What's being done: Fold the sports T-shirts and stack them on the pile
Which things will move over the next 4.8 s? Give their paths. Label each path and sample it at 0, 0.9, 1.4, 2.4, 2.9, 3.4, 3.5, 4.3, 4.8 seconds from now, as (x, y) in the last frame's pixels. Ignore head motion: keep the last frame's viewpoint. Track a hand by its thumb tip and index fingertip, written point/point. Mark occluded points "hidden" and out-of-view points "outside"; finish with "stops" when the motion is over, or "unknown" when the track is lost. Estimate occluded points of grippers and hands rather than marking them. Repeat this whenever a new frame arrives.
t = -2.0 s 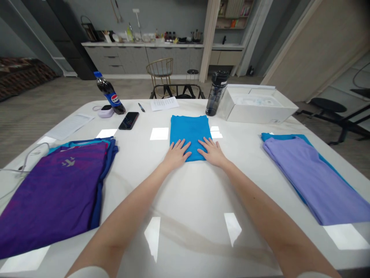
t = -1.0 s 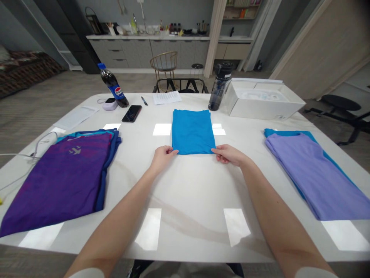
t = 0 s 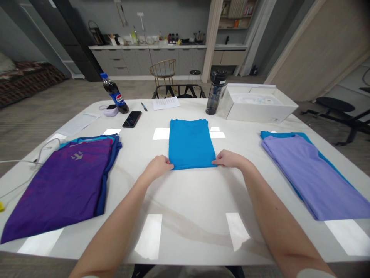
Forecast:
plain bright blue T-shirt: (191, 143) (185, 141) (187, 156) (200, 215) (197, 190) hidden hidden outside (316, 177)
left hand: (171, 166)/(166, 169) (194, 168)/(191, 152) (178, 174)/(183, 167) (170, 153)/(170, 149) (177, 149)/(173, 145) (190, 140)/(189, 139) (210, 140)/(209, 137) (276, 138)/(270, 136) (224, 150)/(225, 150)
right hand: (209, 164)/(220, 166) (191, 159)/(191, 147) (200, 173)/(197, 161) (215, 160)/(218, 153) (208, 150)/(212, 147) (244, 151)/(245, 149) (277, 158)/(278, 157) (335, 141)/(350, 133) (235, 152)/(233, 152)

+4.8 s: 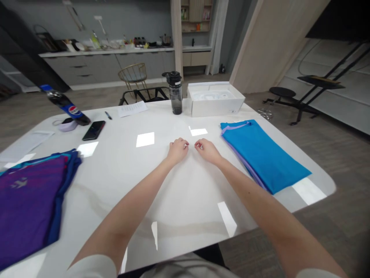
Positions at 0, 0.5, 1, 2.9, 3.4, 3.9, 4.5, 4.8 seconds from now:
purple T-shirt with pink-striped sleeve: (24, 208) (15, 217) (25, 216) (168, 184) (166, 190) (163, 183) stops
left hand: (187, 146)/(189, 145) (33, 182)/(34, 175) outside/(8, 180) (114, 149)/(112, 147) (141, 139)/(145, 139) (63, 163)/(60, 162) (108, 151)/(108, 151) (91, 137)/(92, 136)
right hand: (196, 146)/(195, 146) (118, 160)/(123, 160) (116, 160)/(121, 159) (158, 170)/(157, 165) (152, 163)/(154, 166) (139, 152)/(143, 150) (122, 154)/(129, 154) (164, 132)/(167, 133)

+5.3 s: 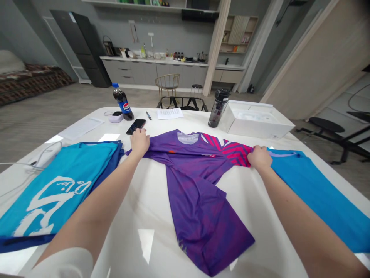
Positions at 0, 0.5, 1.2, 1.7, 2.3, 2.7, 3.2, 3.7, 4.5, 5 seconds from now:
purple T-shirt with pink-striped sleeve: (198, 189) (198, 183) (199, 178) (199, 179) (203, 180) (203, 175) (198, 191) (194, 203) (195, 201) (192, 193)
left hand: (148, 136)/(146, 131) (178, 139)/(174, 134) (157, 139)/(158, 133) (171, 135)/(168, 130) (195, 158)/(196, 152) (211, 188)/(219, 178) (144, 241)/(155, 241) outside (179, 194)/(180, 176) (179, 146)/(175, 138)
right hand: (251, 152)/(254, 148) (210, 142)/(213, 137) (211, 135)/(215, 131) unknown

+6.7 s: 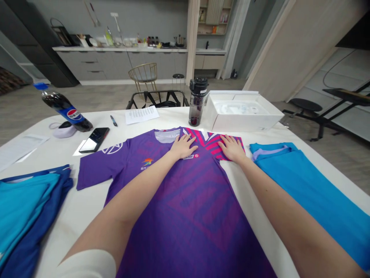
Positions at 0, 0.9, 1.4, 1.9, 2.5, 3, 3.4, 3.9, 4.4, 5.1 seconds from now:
purple T-shirt with pink-striped sleeve: (185, 199) (181, 196) (161, 211) (163, 203) (158, 209) (163, 221) (159, 227) (154, 235) (154, 237) (138, 253)
left hand: (198, 145)/(196, 138) (189, 128)/(191, 128) (149, 131)/(161, 138) (145, 149)/(148, 146) (141, 158)/(145, 150) (153, 162)/(152, 151) (152, 163)/(152, 151) (172, 198)/(177, 195) (179, 210)/(184, 202) outside
right hand: (220, 142)/(221, 136) (234, 135)/(236, 139) (153, 124)/(153, 130) (173, 135)/(170, 133) (168, 137)/(170, 134) (170, 146)/(174, 138) (177, 194)/(179, 188) (196, 243)/(203, 241) (202, 244)/(206, 247) outside

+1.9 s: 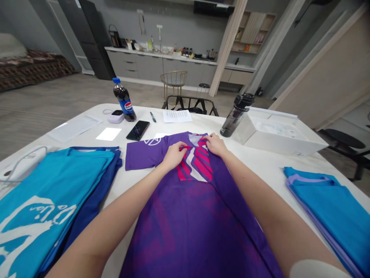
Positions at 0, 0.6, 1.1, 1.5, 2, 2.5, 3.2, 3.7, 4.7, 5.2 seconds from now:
purple T-shirt with pink-striped sleeve: (192, 202) (188, 206) (190, 219) (190, 223) (188, 229) (189, 231) (187, 240) (191, 247) (195, 265) (196, 258)
left hand: (185, 148)/(188, 146) (181, 156)/(184, 149) (189, 162)/(187, 151) (189, 162)/(188, 151) (208, 199)/(211, 197) (215, 212)/(218, 207) outside outside outside outside
right hand: (207, 141)/(203, 138) (205, 141)/(205, 139) (205, 151)/(208, 144) (214, 196)/(214, 192) (232, 249)/(237, 250) (236, 252)/(239, 256) outside outside outside outside

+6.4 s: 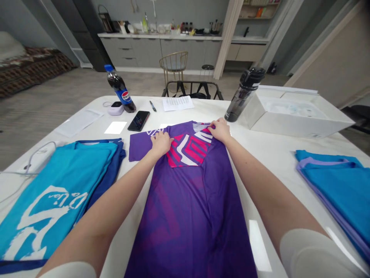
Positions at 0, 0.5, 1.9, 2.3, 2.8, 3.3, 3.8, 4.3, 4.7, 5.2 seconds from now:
purple T-shirt with pink-striped sleeve: (191, 193) (189, 192) (196, 195) (196, 195) (199, 194) (198, 208) (199, 217) (201, 233) (210, 231) (213, 234)
left hand: (173, 138)/(169, 139) (160, 136)/(158, 132) (207, 122)/(208, 125) (187, 129)/(188, 127) (192, 122)/(192, 121) (194, 157)/(194, 147) (183, 193)/(181, 187) (165, 260)/(159, 252) outside outside
right hand: (208, 127)/(209, 127) (212, 122)/(216, 121) (211, 114)/(209, 120) (213, 137)/(216, 137) (223, 131)/(223, 132) (198, 159)/(198, 149) (196, 167)/(196, 162) (183, 198)/(180, 195) (202, 199)/(199, 197) (208, 204)/(202, 199)

